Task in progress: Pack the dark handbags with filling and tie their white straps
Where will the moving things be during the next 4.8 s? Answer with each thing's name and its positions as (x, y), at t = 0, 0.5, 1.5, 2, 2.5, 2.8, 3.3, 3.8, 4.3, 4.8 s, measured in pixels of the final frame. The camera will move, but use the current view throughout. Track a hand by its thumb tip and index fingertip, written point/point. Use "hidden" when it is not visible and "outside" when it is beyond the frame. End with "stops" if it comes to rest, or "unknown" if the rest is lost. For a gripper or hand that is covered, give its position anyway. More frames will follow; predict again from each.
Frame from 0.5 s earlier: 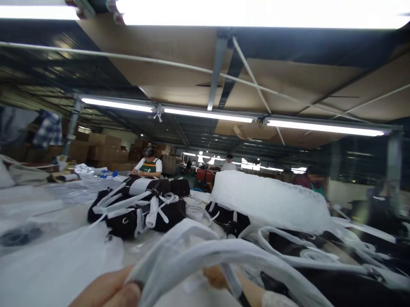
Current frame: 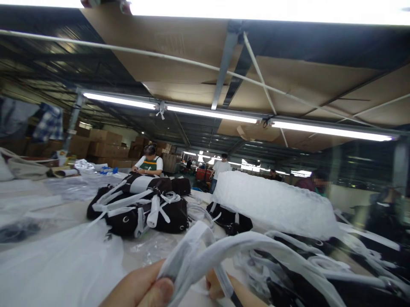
thin white tie strip: hidden (304, 241) hidden outside (315, 245) (297, 253) (277, 223) (351, 231) (310, 216) (306, 226)

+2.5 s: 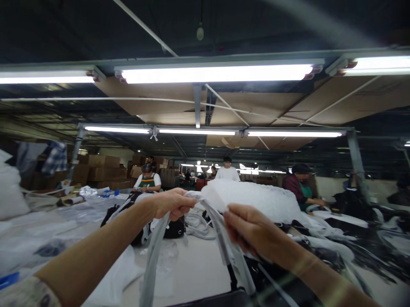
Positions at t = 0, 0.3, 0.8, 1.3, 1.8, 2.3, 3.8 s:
dark handbag with white straps: (205, 299) (216, 299) (196, 265) (206, 264) (229, 258) (227, 258) outside
thin white tie strip: (208, 205) (206, 209) (200, 200) (209, 196) (210, 196) (207, 199) (211, 186)
left hand: (205, 205)/(189, 205) (213, 196)/(198, 212) (204, 192)/(197, 202) (212, 196)/(208, 202) (209, 196)/(209, 196) (201, 195)/(204, 200) (200, 205)/(212, 201)
right hand: (217, 220)/(224, 234) (202, 220)/(204, 226) (202, 217)/(203, 216) (214, 189)/(213, 197) (208, 197)/(212, 203) (204, 197)/(207, 203) (209, 165)/(210, 169)

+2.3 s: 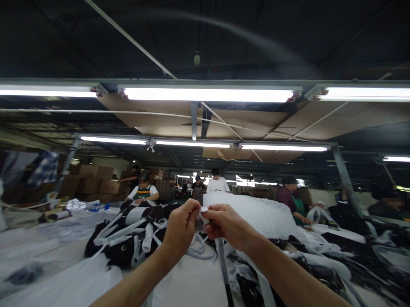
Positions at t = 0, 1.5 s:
dark handbag with white straps: (221, 277) outside
thin white tie strip: (202, 215) (206, 202)
left hand: (196, 210)/(199, 215) (195, 220)/(208, 216)
right hand: (199, 213)/(202, 218) (205, 180)/(205, 185)

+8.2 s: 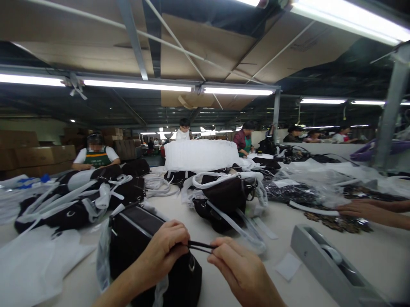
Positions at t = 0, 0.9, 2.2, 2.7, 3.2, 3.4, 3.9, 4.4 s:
dark handbag with white straps: (151, 256) (149, 240) (139, 242) (137, 237) (134, 237) (134, 237) (134, 240) (136, 243)
small white wrapping sheet: (288, 267) (288, 267) (243, 256) (224, 242) (216, 235) (218, 237) (211, 237) (199, 238)
left hand: (187, 246)/(182, 254) (206, 249)/(200, 262) (200, 241)/(196, 253) (198, 242)/(194, 253) (195, 243)/(193, 253) (197, 243)/(193, 253) (198, 243)/(199, 255) (197, 242)/(206, 236)
right hand: (212, 257)/(213, 270) (293, 265)/(270, 254) (239, 251)/(245, 264) (223, 236)/(233, 254) (218, 240)/(225, 253) (224, 242)/(227, 253) (225, 235)/(221, 240) (209, 256)/(210, 249)

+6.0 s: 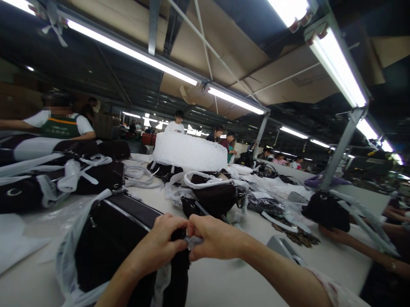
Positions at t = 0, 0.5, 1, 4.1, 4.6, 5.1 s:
dark handbag with white straps: (125, 247) (121, 252) outside (110, 284) (114, 285) (117, 283)
small white wrapping sheet: (192, 243) (188, 245) outside hidden outside hidden
left hand: (183, 246)/(190, 240) (167, 249)/(174, 249) outside unknown
right hand: (192, 260)/(190, 235) (198, 242)/(192, 234) outside outside outside outside

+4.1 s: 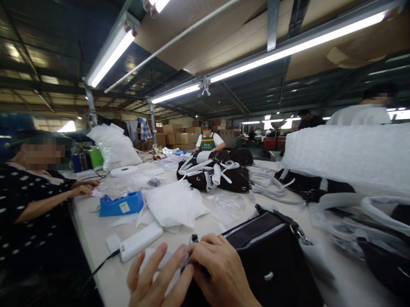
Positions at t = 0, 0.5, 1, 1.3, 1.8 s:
small white wrapping sheet: (168, 260) (188, 254) (183, 263) (183, 259) (179, 256)
left hand: (181, 279)/(188, 269) (183, 264)/(192, 262) (186, 254)/(187, 270) (187, 252)/(191, 258) (186, 252)/(189, 259)
right hand: (195, 259)/(195, 270) (192, 256)/(192, 268) (200, 271)/(188, 260) (201, 267)/(193, 260) (195, 256)/(194, 261)

